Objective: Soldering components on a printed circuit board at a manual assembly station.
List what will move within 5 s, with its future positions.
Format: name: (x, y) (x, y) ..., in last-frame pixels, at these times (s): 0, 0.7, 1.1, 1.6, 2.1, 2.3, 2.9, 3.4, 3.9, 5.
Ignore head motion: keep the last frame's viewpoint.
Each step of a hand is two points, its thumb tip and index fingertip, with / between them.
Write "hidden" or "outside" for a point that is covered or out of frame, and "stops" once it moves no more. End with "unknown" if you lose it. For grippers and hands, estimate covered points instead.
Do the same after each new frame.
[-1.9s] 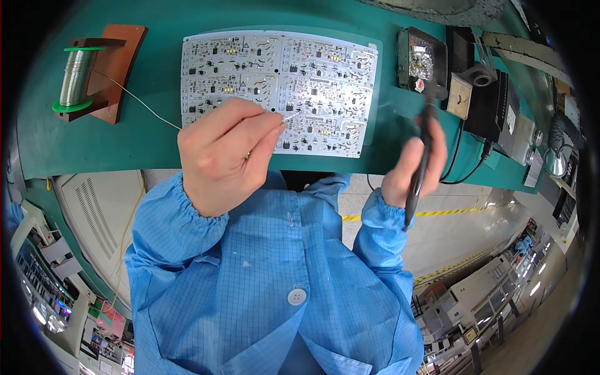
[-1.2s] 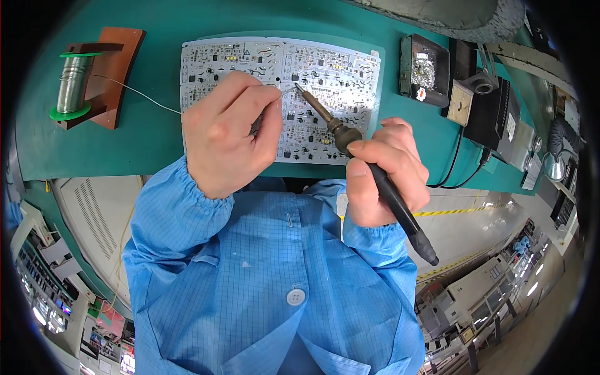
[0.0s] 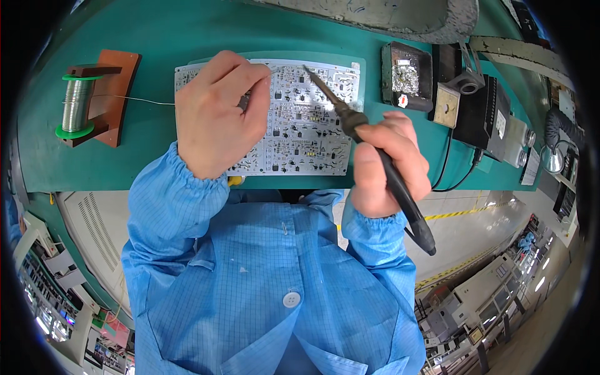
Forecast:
white circuit board panel: (272, 116) (272, 116) (272, 116) (262, 129) (262, 146) (263, 148) (261, 145) (248, 125) stops
black-handled soldering iron: (373, 150) (376, 143) (411, 155) (384, 155) (406, 172) (411, 178) (407, 173) (381, 162) (399, 177) (385, 201)
strand of solder wire: (169, 104) (152, 115) (119, 132) (116, 127) (119, 133) (118, 132) (117, 126) (117, 132) (134, 134) (203, 139)
left hand: (261, 79)/(265, 76) (244, 90)/(250, 83) (166, 117)/(168, 117) (158, 126)/(156, 121) (146, 139)/(145, 130) (144, 143)/(142, 131) (149, 133)/(147, 123) (160, 122)/(160, 116) (178, 136)/(177, 131) (286, 148)/(293, 147)
right hand: (358, 142)/(368, 127) (361, 137)/(369, 121) (402, 154)/(420, 135) (345, 159)/(388, 134) (355, 182)/(420, 162) (356, 186)/(427, 170) (355, 188)/(422, 165) (354, 163)/(386, 142) (386, 195)/(403, 163) (379, 204)/(382, 194)

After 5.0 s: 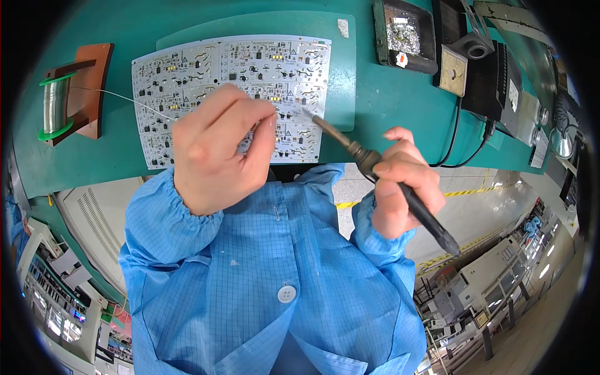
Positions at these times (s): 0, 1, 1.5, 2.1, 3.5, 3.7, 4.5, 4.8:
white circuit board panel: (228, 98) (228, 98) (228, 98) (228, 98) (224, 188) (233, 200) (243, 212) (249, 219)
black-handled soldering iron: (384, 175) (399, 142) (412, 121) (416, 121) (422, 162) (414, 162) stops
strand of solder wire: (164, 114) (119, 111) (88, 121) (89, 136) (76, 136) stops
left hand: (265, 117)/(271, 115) (208, 99)/(211, 91) (127, 105)/(128, 104) (127, 103)/(129, 104) (108, 202)/(86, 185) (108, 221)/(81, 204) (133, 188)/(96, 161) (156, 186)/(99, 167)
right hand: (378, 179)/(381, 167) (393, 148)/(394, 131) (403, 116)/(420, 92) (409, 109)/(424, 88) (337, 182)/(420, 154) (353, 191)/(400, 155) (368, 192)/(396, 165) (386, 188)/(409, 158)

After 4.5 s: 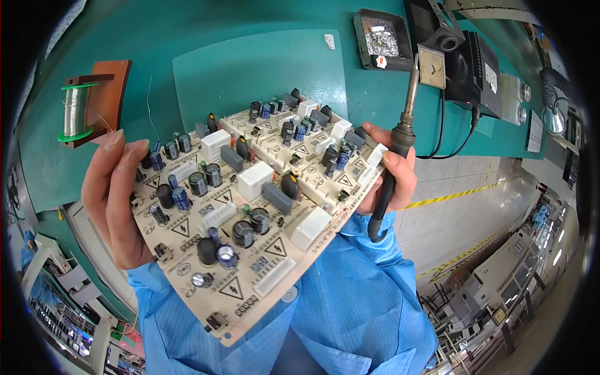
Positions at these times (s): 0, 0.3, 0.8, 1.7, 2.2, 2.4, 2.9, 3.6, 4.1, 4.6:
white circuit board panel: (258, 192) (263, 197) (284, 174) (253, 158) (255, 115) (253, 113) (258, 122) (259, 116) (245, 113) (245, 113)
black-handled soldering iron: (400, 150) (402, 148) (408, 135) (392, 127) (383, 134) (366, 130) (333, 157) (349, 140) (372, 149) (382, 118)
strand of solder wire: (108, 125) (108, 125) (108, 125) (108, 125) (108, 125) (108, 125) (149, 169) (160, 137) (179, 142) (174, 115)
left hand: (161, 175)/(132, 145) (184, 167)/(140, 143) (219, 155)/(171, 145) (179, 149)/(138, 137) (189, 126)/(172, 136) (169, 108)/(156, 111) (220, 182)/(228, 176) (242, 130)/(244, 124) (301, 192)/(313, 183) (260, 123)/(257, 122)
right hand: (365, 176)/(386, 150) (381, 172)/(398, 144) (388, 157)/(401, 136) (350, 129)/(392, 107) (337, 133)/(387, 109) (328, 129)/(364, 103) (302, 195)/(320, 142) (323, 147)/(344, 124) (329, 179)/(367, 152) (381, 126)/(378, 108)

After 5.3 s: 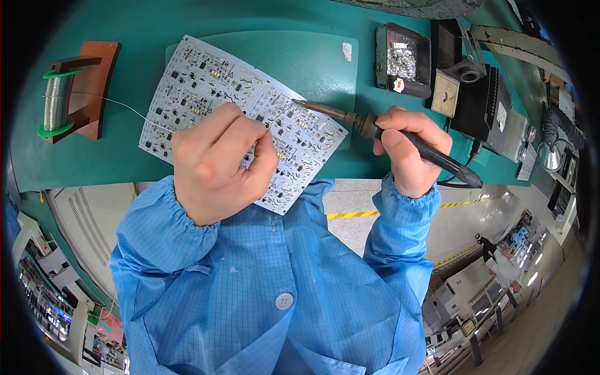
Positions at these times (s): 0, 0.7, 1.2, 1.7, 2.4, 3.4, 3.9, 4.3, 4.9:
white circuit board panel: (241, 122) (241, 122) (241, 122) (241, 122) (241, 122) (245, 135) stops
black-handled soldering iron: (389, 133) (394, 136) (393, 138) (393, 139) (396, 143) (401, 161) (393, 154) (389, 152) (388, 144)
strand of solder wire: (164, 128) (166, 128) (170, 127) (171, 126) (172, 127) (227, 159) (252, 173) stops
left hand: (257, 135)/(257, 136) (264, 128)/(271, 124) (270, 132)/(277, 126) (277, 128)/(284, 122) (282, 132)/(287, 124) (283, 111)/(295, 95) (283, 113)/(295, 96) (281, 114)/(291, 93) (280, 111)/(289, 93)
right hand: (385, 136)/(380, 120) (392, 140)/(385, 124) (395, 143)/(385, 125) (398, 149)/(386, 129) (400, 150)/(388, 133) (398, 163)/(391, 145) (384, 159)/(379, 141) (378, 154)/(374, 141) (375, 149)/(369, 130)

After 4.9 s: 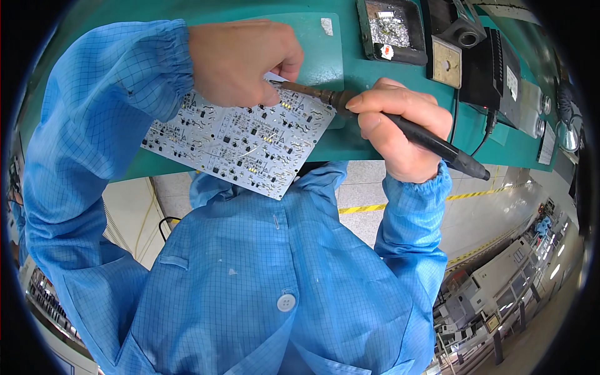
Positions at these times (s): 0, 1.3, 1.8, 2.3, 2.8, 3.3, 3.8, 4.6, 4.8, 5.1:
white circuit board panel: (234, 120) (234, 121) (233, 115) (226, 120) (226, 119) (229, 120) (224, 124) (66, 187) hidden hidden
black-handled soldering iron: (377, 112) (411, 122) (393, 139) (388, 133) (391, 130) (396, 132) (383, 125) (416, 179) (412, 136) (418, 142)
left hand: (266, 94)/(275, 77) (268, 97)/(278, 81) (176, 83)/(155, 79) (175, 95)/(150, 88) (174, 96)/(147, 93) (174, 99)/(145, 94) (169, 100)/(139, 100) unknown
right hand: (363, 119)/(354, 99) (391, 133)/(383, 114) (388, 150)/(387, 130) (390, 155)/(383, 135) (395, 154)/(388, 134) (400, 156)/(394, 137) (373, 118)/(387, 94) (318, 240)/(438, 245) (351, 170)/(433, 150) (402, 160)/(441, 132)

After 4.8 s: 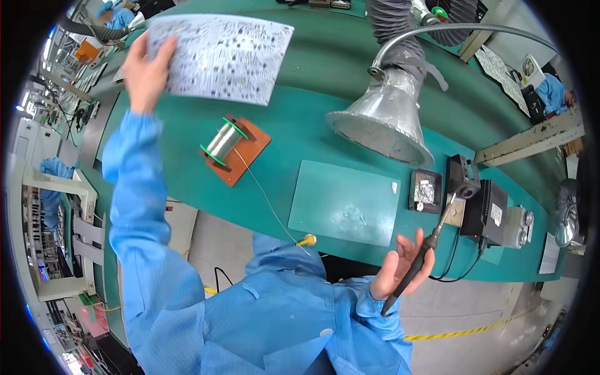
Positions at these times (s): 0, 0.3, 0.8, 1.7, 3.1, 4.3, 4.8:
white circuit board panel: (220, 58) (241, 42) (229, 44) (232, 42) (232, 42) (232, 42) hidden
black-handled soldering iron: (425, 251) (429, 258) (471, 241) (457, 205) (457, 205) hidden hidden
left hand: (170, 39)/(154, 31) (250, 46)/(235, 39) (242, 43)/(227, 28) (199, 153)/(184, 129) (238, 146)/(216, 100) outside outside
right hand: (392, 256)/(432, 247) (417, 257)/(440, 244) (480, 230)/(482, 226) (340, 217)/(343, 209) (369, 237)/(376, 229) (369, 276)/(370, 270) (271, 335)/(272, 329)

